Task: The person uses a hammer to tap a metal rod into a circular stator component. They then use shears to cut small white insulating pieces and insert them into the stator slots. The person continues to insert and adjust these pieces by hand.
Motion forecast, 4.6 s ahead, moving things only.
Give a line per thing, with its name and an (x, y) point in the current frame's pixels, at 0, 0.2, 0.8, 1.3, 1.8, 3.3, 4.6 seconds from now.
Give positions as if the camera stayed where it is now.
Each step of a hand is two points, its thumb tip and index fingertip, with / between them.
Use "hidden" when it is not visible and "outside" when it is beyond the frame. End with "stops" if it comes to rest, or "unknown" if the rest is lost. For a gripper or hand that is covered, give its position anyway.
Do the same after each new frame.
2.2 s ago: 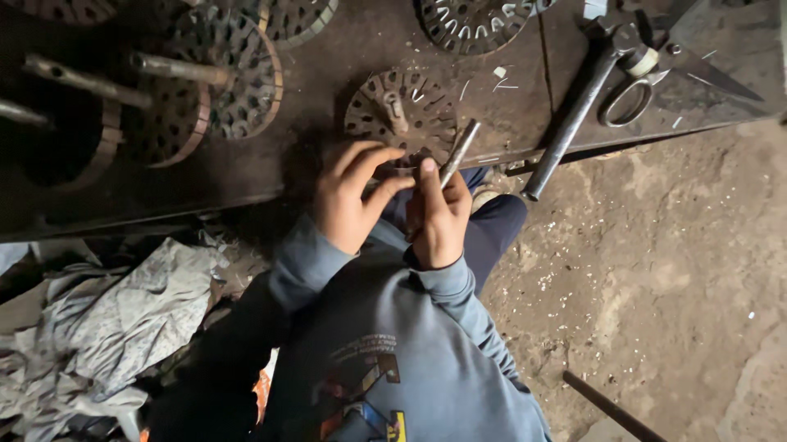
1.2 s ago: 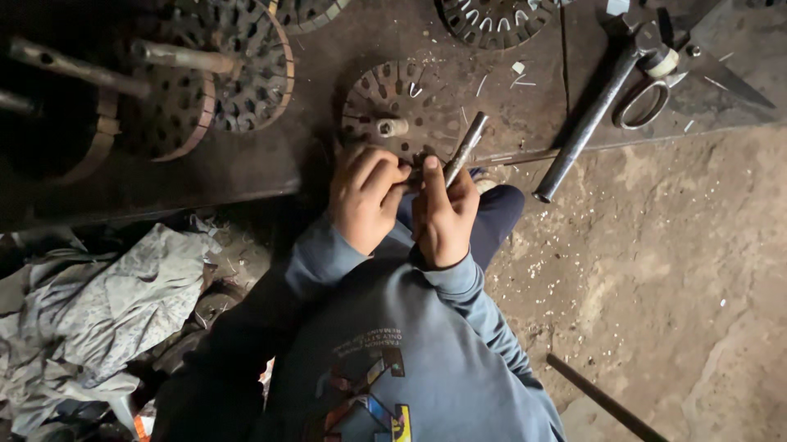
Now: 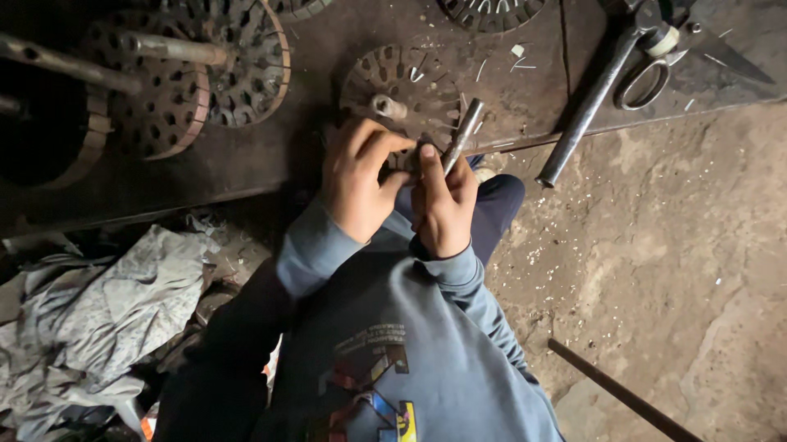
slim steel rod: (457, 142) (461, 145) (462, 146) (460, 144) (459, 145) (464, 153) (441, 195)
left hand: (405, 172)/(410, 144) (407, 167)/(411, 159) (410, 151)/(397, 131) (411, 168)/(397, 117) (414, 165)/(408, 167) (395, 147)/(386, 124) (430, 130)/(432, 109)
right hand: (435, 147)/(426, 160) (437, 149)/(426, 162) (434, 152)/(425, 163) (436, 147)/(426, 157) (436, 148)/(431, 164) (439, 151)/(434, 171) (451, 219)/(458, 198)

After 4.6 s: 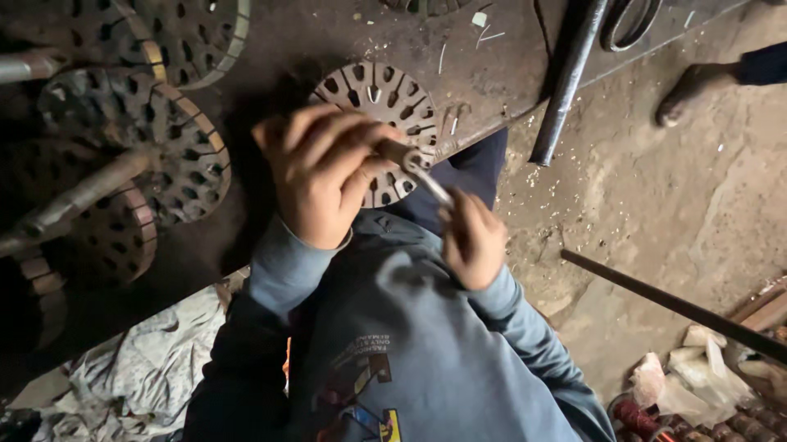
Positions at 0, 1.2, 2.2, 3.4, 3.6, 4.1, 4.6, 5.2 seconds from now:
rusty slotted stator with shaft: (371, 133) (396, 164) (392, 144) stops
slim steel rod: (435, 189) (496, 65) stops
metal-handled hammer: (578, 55) (578, 55) (597, 59) (744, 22) (725, 35) stops
large steel shears: (639, 15) (639, 15) (639, 15) (639, 15) outside outside (706, 162) (614, 142)
small white insulating piece: hidden hidden hidden hidden hidden hidden (601, 124) (585, 116)
left hand: (400, 157)/(396, 132) (344, 120)/(354, 112) (346, 206)/(315, 191) (630, 88)/(665, 2) (575, 153)/(597, 108) (583, 148)/(593, 137) (602, 113)/(614, 101) (589, 123)/(598, 102)
right hand: (451, 220)/(453, 196) (452, 150)/(435, 107) (558, 144)/(591, 119) (698, 98)/(735, 83) (645, 86)/(682, 75) (644, 131)/(662, 139) (657, 191)/(569, 172) (591, 171)/(525, 176)

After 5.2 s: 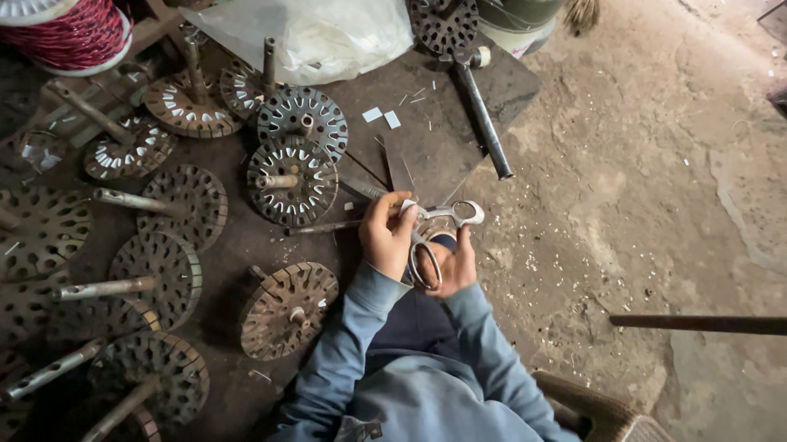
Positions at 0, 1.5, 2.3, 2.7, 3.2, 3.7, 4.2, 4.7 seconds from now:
large steel shears: (416, 214) (426, 234) (404, 123) (404, 123) (416, 117) (454, 259) (424, 300) (427, 292)
small white insulating piece: (408, 207) hidden (386, 240) (390, 266) (389, 253) (397, 234) (391, 216) (408, 223)
left hand: (414, 209)/(409, 197) (405, 231)/(404, 209) (387, 250)/(384, 239) (390, 276)/(386, 271) (399, 264)/(385, 251) (398, 240)/(394, 232) (390, 226)/(388, 208) (408, 236)/(407, 216)
right hand: (470, 223)/(422, 259) (425, 283)/(438, 277) (405, 215)/(401, 207) (397, 271)/(397, 264) (428, 155)/(434, 141) (448, 308)/(453, 305) (439, 372)/(432, 338) (414, 343)/(428, 334)

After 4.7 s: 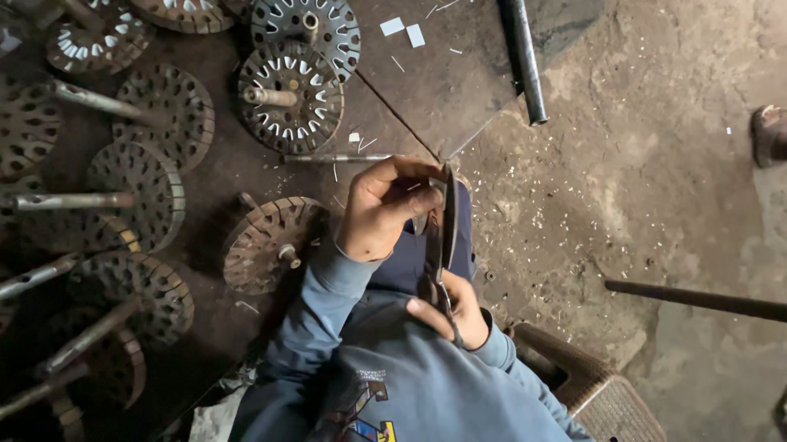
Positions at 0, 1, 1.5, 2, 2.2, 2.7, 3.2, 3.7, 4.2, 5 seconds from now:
rusty slotted stator with shaft: (277, 244) (277, 244) (277, 244) (277, 244) (277, 244) (277, 244) (277, 244) (277, 244) (277, 244) (211, 228)
large steel shears: (437, 260) (437, 257) (429, 259) (438, 263) (436, 240) (475, 69) (479, 56) stops
small white insulating piece: (434, 184) (427, 181) (430, 180) (433, 186) (412, 166) (418, 202) (401, 239) (328, 279) (245, 250) (224, 228)
left hand: (431, 199)/(434, 176) (427, 190)/(426, 175) (423, 189)/(418, 166) (430, 202)/(428, 178) (410, 184)/(405, 155) (412, 213)/(412, 201) (395, 250)/(392, 262) (329, 288)/(322, 294) (198, 282)/(183, 266) (238, 243)/(193, 219)
right hand: (411, 308)/(427, 301) (405, 304)/(415, 284) (397, 309)/(420, 294) (404, 300)/(433, 306) (406, 278)/(428, 279) (462, 127)/(467, 114) (411, 242)/(407, 234) (340, 275)/(335, 275) (261, 254)/(259, 247) (234, 230)/(231, 188)

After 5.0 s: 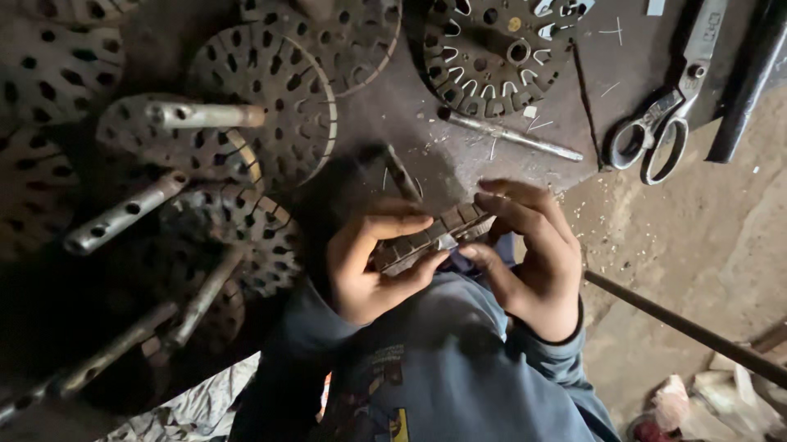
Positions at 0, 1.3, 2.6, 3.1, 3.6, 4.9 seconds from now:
rusty slotted stator with shaft: (430, 235) (501, 319) outside stops
large steel shears: (689, 81) (689, 81) (616, 182) (590, 175) (575, 173) (509, 200)
small white insulating piece: (655, 6) hidden (723, 45) (671, 177) (654, 179) (627, 101)
left hand: (444, 257)/(420, 220) (476, 301)/(478, 271) outside (741, 283)/(785, 276) (726, 294)/(745, 277) (734, 251)/(755, 227)
right hand: (451, 245)/(476, 199) (498, 289)/(530, 267) (599, 269)/(590, 264) (584, 278)/(615, 271) (579, 267)/(597, 286) (516, 310)/(526, 292)

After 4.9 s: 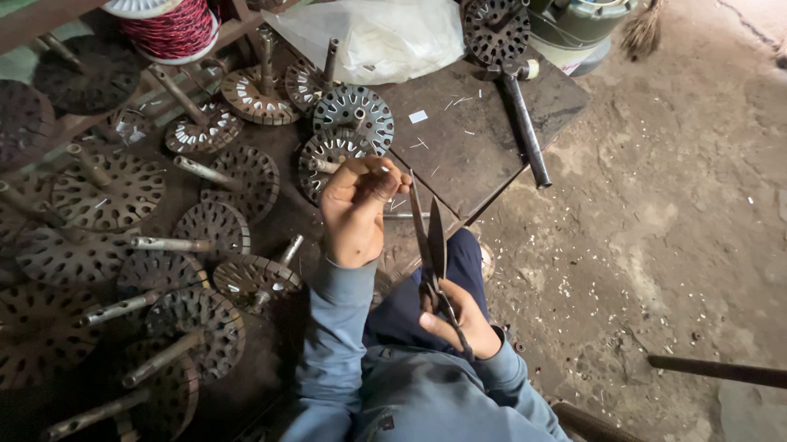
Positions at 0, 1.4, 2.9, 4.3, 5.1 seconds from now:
rusty slotted stator with shaft: (258, 284) (258, 284) (258, 284) (258, 284) (301, 254)
large steel shears: (433, 275) (426, 283) (474, 160) (406, 138) (406, 138)
small white insulating piece: (386, 171) (413, 183) (415, 202) (355, 300) (323, 255)
left hand: (393, 181)/(388, 167) (413, 194)/(410, 182) (410, 211)/(409, 202) (355, 303)/(347, 306) (317, 263)/(305, 245)
right hand: (419, 320)/(424, 306) (411, 327)/(415, 313) (472, 197)/(485, 191) (368, 303)/(356, 286) (333, 256)/(335, 246)

